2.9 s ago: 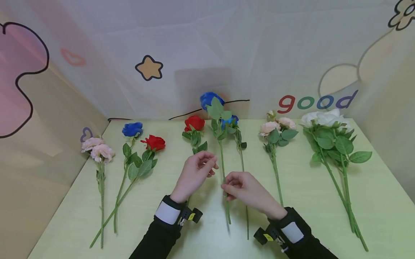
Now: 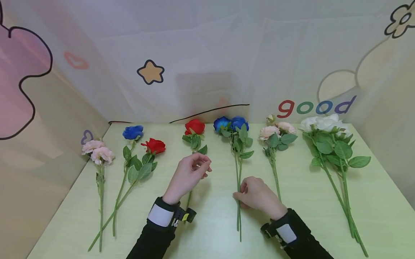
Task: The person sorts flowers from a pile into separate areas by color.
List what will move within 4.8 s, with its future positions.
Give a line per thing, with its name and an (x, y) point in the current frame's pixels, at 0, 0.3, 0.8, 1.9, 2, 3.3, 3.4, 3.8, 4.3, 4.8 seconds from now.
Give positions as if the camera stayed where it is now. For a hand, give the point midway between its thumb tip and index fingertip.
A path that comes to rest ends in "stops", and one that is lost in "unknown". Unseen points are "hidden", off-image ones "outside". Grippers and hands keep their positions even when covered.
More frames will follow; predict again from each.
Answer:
blue rose with small leaves: (126, 168) (126, 168) (126, 168) (126, 168) (126, 168) (123, 170) (123, 169) (130, 156) (171, 147) (204, 140)
left hand: (214, 161) (214, 161) (214, 162) (150, 172) (139, 175) (130, 182) (131, 181) (139, 175) (177, 167) (208, 160)
right hand: (239, 192) (241, 185) (239, 172) (195, 165) (192, 166) (190, 172) (191, 172) (200, 172) (221, 166) (236, 167)

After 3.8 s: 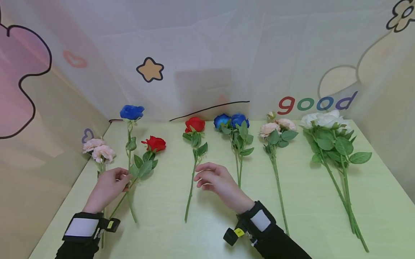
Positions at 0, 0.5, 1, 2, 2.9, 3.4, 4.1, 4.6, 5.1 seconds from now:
blue rose with small leaves: (130, 154) (170, 144) (204, 137) (212, 143) (241, 145) (241, 151) stops
left hand: (140, 173) (177, 165) (208, 158) (221, 165) (214, 161) stops
right hand: (201, 169) (222, 163) (236, 165) (220, 189) (241, 179) (242, 184) (241, 191) stops

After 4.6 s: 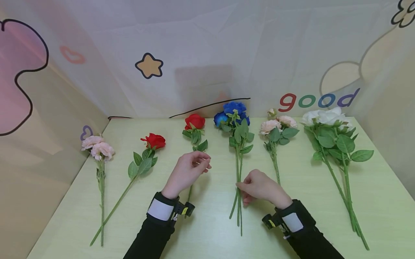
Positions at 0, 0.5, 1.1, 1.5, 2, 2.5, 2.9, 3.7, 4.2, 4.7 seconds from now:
red rose: (139, 173) (139, 173) (139, 173) (139, 173) (139, 173) (139, 173) (139, 173) (139, 173) (138, 168) (158, 149)
left hand: (212, 159) (213, 159) (211, 159) (210, 158) (203, 158) (169, 164) (142, 174) (142, 181) (142, 176) (164, 158)
right hand: (240, 188) (240, 188) (243, 166) (244, 156) (232, 158) (209, 155) (191, 162) (184, 171) (193, 170) (212, 163)

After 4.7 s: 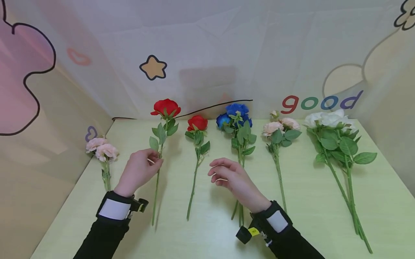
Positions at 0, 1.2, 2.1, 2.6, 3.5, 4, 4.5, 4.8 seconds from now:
red rose: (161, 150) (187, 155) (187, 159) stops
left hand: (167, 158) (193, 161) (195, 170) (196, 178) (195, 177) (193, 170) (191, 156) (181, 159)
right hand: (214, 164) (232, 160) (232, 160) (232, 161) (232, 160) (234, 161) (231, 165) (226, 165)

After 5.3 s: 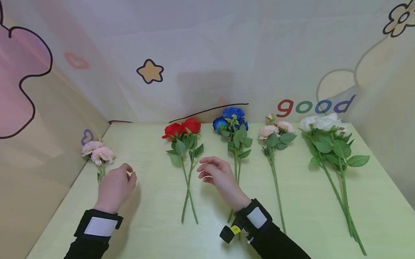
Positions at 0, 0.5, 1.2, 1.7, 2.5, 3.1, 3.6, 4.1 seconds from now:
pink flower sprig: (101, 175) (101, 175) (100, 183) (104, 182) (156, 150) (203, 140) (206, 145) (208, 147)
left hand: (141, 171) (113, 188) (112, 198) (118, 192) (166, 165) (214, 159) (216, 162) (217, 164)
right hand: (205, 162) (186, 165) (180, 171) (183, 174) (213, 171) (221, 174) (213, 184) (214, 186)

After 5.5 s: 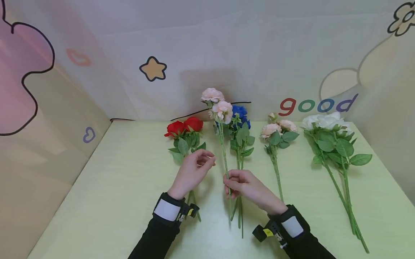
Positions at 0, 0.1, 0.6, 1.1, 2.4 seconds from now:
pink flower sprig: (223, 144) (231, 142) (271, 142) (295, 156) (288, 161)
left hand: (218, 157) (216, 156) (219, 158) (237, 160) (235, 161)
right hand: (228, 180) (233, 178) (269, 179) (290, 193) (281, 188)

